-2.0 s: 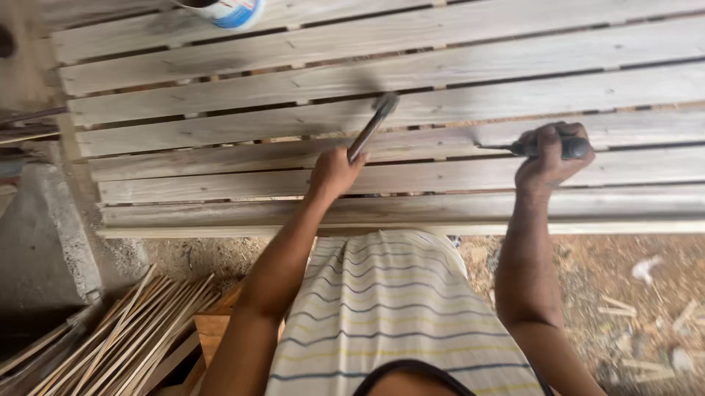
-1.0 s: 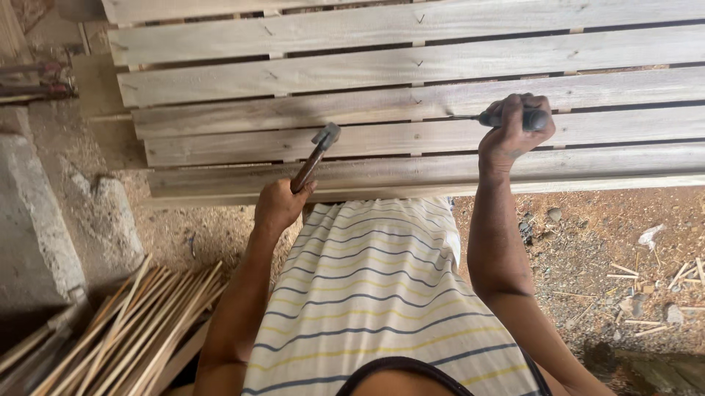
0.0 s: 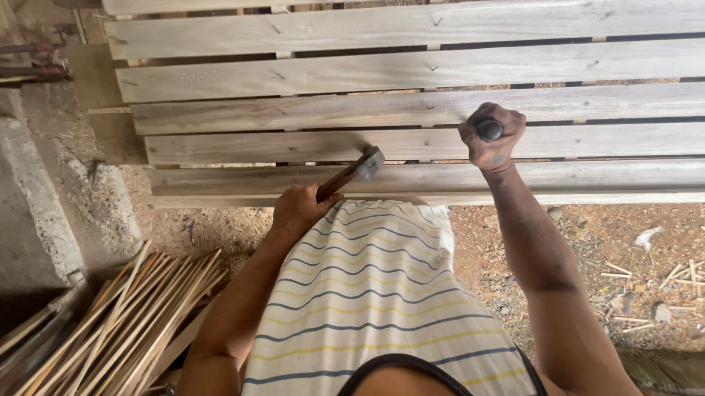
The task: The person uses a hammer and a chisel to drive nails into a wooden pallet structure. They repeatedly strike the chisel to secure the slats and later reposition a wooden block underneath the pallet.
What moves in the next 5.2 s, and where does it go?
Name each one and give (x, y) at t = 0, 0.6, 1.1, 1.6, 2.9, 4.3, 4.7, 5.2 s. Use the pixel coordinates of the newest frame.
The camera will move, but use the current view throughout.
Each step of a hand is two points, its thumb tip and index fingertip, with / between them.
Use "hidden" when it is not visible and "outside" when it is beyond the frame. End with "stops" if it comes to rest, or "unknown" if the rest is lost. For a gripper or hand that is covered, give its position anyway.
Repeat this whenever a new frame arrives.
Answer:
claw hammer with wooden handle: (349, 175) (384, 157) (402, 123) (408, 172) (378, 148) (428, 108) (405, 156) (398, 96)
chisel with dark green handle: (486, 128) (478, 156) (475, 159) (473, 156) (517, 92) (478, 125) (476, 128) (483, 109)
left hand: (342, 198)/(319, 198) (386, 186)/(366, 196) (401, 155)/(390, 160) (414, 167)/(405, 164) (373, 172)/(352, 178) (412, 127)/(406, 132) (414, 130)/(395, 139) (396, 126)/(379, 141)
right hand: (465, 121)/(474, 128) (457, 154)/(472, 154) (457, 154)/(467, 154) (455, 152)/(471, 152) (519, 76)/(519, 91) (447, 132)/(461, 128) (457, 130)/(473, 128) (463, 112)/(475, 116)

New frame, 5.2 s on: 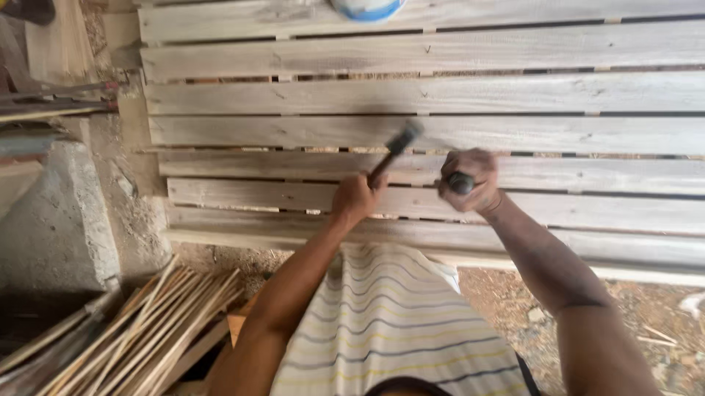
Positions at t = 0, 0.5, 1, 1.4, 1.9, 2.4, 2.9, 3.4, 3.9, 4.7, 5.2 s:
claw hammer with wooden handle: (391, 154) (350, 166) (354, 170) (355, 170) (421, 133) (406, 115) (409, 104) (369, 130) (373, 133) (374, 133) (412, 79)
chisel with dark green handle: (459, 179) (524, 136) (516, 118) (487, 125) (466, 149) (466, 144) (477, 140) (548, 84) (536, 67) (505, 70) (489, 83)
left hand: (386, 182)/(372, 194) (353, 186)/(343, 205) (354, 190)/(345, 199) (360, 192)/(349, 204) (407, 151)/(394, 155) (400, 159)/(379, 170) (402, 145)/(394, 140) (370, 152)/(356, 164) (370, 154)/(357, 165) (370, 155)/(356, 169) (395, 126)/(388, 125)
right hand: (441, 181)/(452, 185) (538, 124)/(526, 140) (523, 100)/(517, 118) (459, 124)/(473, 128) (446, 149)/(458, 145) (449, 149)/(462, 147) (456, 140)/(467, 139) (561, 85)/(572, 86) (552, 53)/(559, 64) (511, 54)/(512, 71) (465, 76)/(477, 83)

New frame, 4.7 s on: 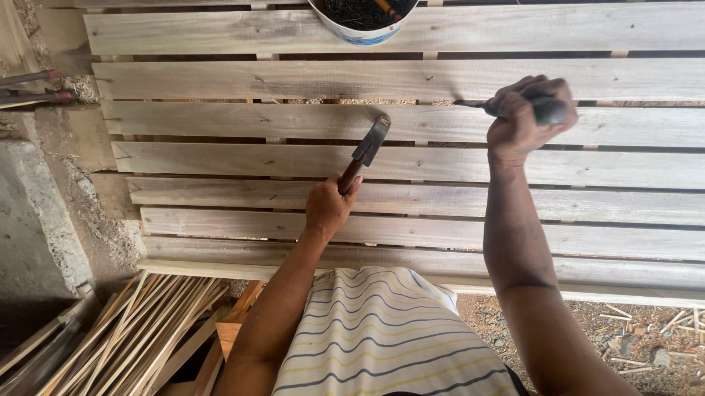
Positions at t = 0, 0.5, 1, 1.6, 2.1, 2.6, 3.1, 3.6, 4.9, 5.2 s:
claw hammer with wooden handle: (363, 154) (411, 121) (395, 155) (400, 86) (349, 131) (221, 216) (223, 220) (227, 217) (251, 244) (276, 231)
chisel with dark green handle: (510, 108) (493, 122) (485, 125) (518, 98) (590, 265) (450, 254) (357, 239) (326, 234) (348, 253) (344, 214)
left hand: (360, 179)/(346, 192) (394, 174)/(385, 167) (402, 165)/(382, 176) (403, 136)/(385, 151) (355, 162)/(335, 173) (235, 246)/(231, 265) (227, 248)/(220, 261) (220, 247)/(215, 244) (254, 234)/(245, 233) (256, 242)/(246, 238)
right hand: (517, 92)/(517, 109) (468, 114)/(479, 119) (462, 121)/(468, 119) (500, 85)/(503, 69) (631, 262)/(637, 277) (474, 250)/(484, 257) (368, 229)/(373, 234) (315, 226)/(319, 228) (353, 252)/(354, 254) (354, 205)/(350, 210)

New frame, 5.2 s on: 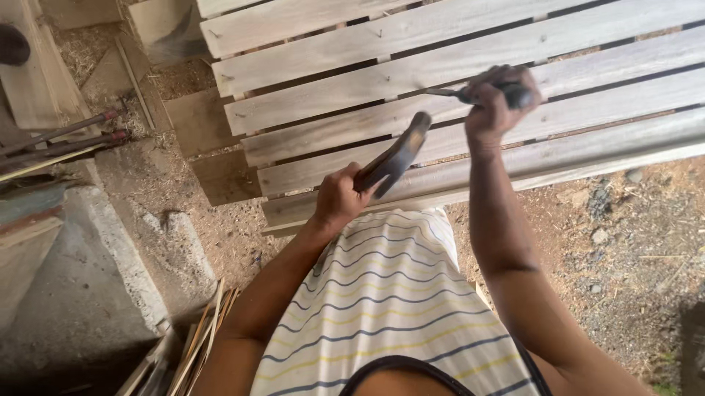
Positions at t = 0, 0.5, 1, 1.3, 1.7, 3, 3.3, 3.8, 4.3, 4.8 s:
claw hammer with wooden handle: (391, 160) (357, 159) (371, 115) (374, 104) (367, 91) (247, 202) (236, 206) (230, 201) (230, 208) (244, 209)
chisel with dark green handle: (480, 96) (448, 90) (438, 109) (440, 107) (443, 98) (365, 145) (344, 149) (320, 169) (359, 149) (371, 142)
left hand: (374, 174)/(360, 177) (349, 181)/(336, 188) (369, 149)/(362, 145) (375, 135)/(366, 138) (374, 130)/(365, 139) (266, 225)/(264, 243) (260, 228)/(262, 245) (254, 224)/(258, 241) (256, 230)/(260, 248) (267, 229)/(271, 249)
right hand: (491, 80)/(487, 88) (428, 94)/(437, 96) (413, 117)/(428, 112) (420, 113)/(429, 110) (423, 102)/(432, 102) (368, 139)/(371, 141) (338, 137)/(345, 141) (306, 166)/(322, 166) (368, 144)/(371, 131) (377, 141)/(388, 126)

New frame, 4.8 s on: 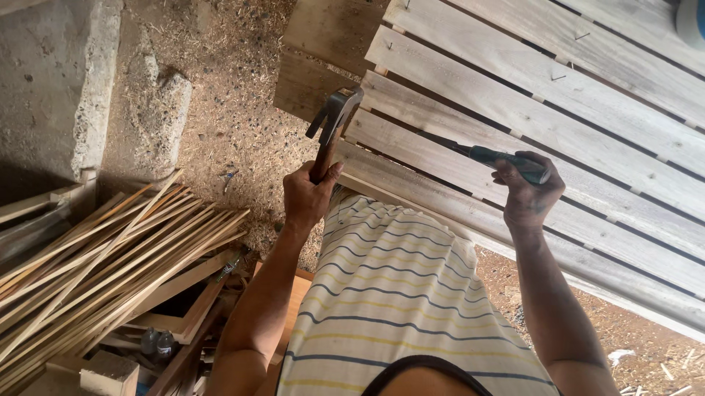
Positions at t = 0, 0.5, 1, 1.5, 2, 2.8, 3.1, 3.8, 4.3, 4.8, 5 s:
claw hammer with wooden handle: (332, 132) (327, 135) (325, 130) (325, 124) (341, 95) (338, 98) (346, 103) (378, 137) (376, 145) (382, 146) (385, 143)
chisel with dark green handle: (490, 157) (471, 171) (451, 156) (445, 154) (442, 151) (446, 159) (481, 182) (552, 204) (561, 194) (638, 190) (648, 166)
left hand: (340, 165)/(326, 184) (338, 167)/(327, 186) (336, 166)/(322, 185) (335, 160)/(323, 180) (343, 133)/(337, 140) (340, 132)/(330, 144) (338, 134)/(325, 137) (370, 162)/(350, 168) (369, 165)/(355, 168) (375, 163)/(359, 167) (378, 160)/(358, 165)
right hand: (502, 161)/(514, 155) (484, 186)/(488, 182) (453, 164)/(456, 180) (446, 175)/(456, 176) (445, 166)/(458, 163) (451, 176)/(461, 187) (488, 205)/(494, 202) (545, 219)/(563, 209) (558, 198)/(561, 200) (671, 187)/(677, 189) (683, 166)/(685, 169)

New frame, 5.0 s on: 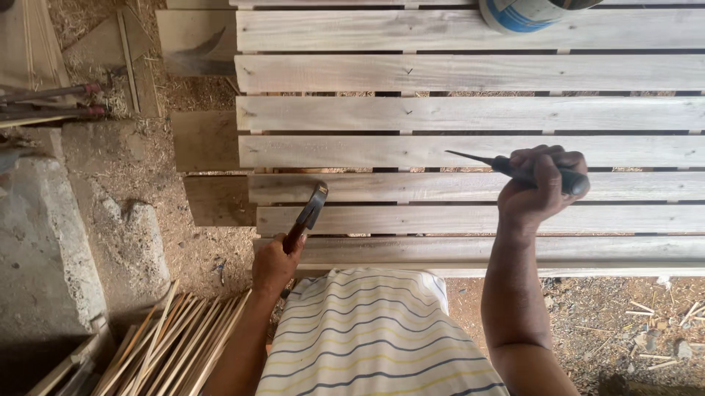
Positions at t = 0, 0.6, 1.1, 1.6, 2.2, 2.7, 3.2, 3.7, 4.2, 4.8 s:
claw hammer with wooden handle: (306, 218) (317, 203) (318, 204) (333, 171) (380, 104) (389, 95) (376, 124) (320, 179) (256, 147) (188, 126)
chisel with dark green handle: (518, 169) (507, 75) (484, 51) (488, 40) (490, 36) (493, 27) (499, 21) (344, 24) (321, 32) (316, 30)
left hand: (304, 238)/(291, 247) (312, 223)/(303, 228) (311, 225)/(302, 229) (339, 199)/(331, 210) (383, 136)/(371, 144) (391, 127)/(373, 134) (366, 152)/(348, 159) (320, 204)/(310, 215) (269, 183)/(273, 198) (207, 121)/(212, 121)
right hand: (546, 160)/(548, 162) (533, 73)/(535, 74) (483, 48)/(478, 59) (479, 44)/(482, 53) (471, 41)/(474, 45) (469, 27)/(472, 32) (495, 3)/(491, 11) outside/(352, 20) (302, 26)/(320, 40) (294, 25)/(304, 21)

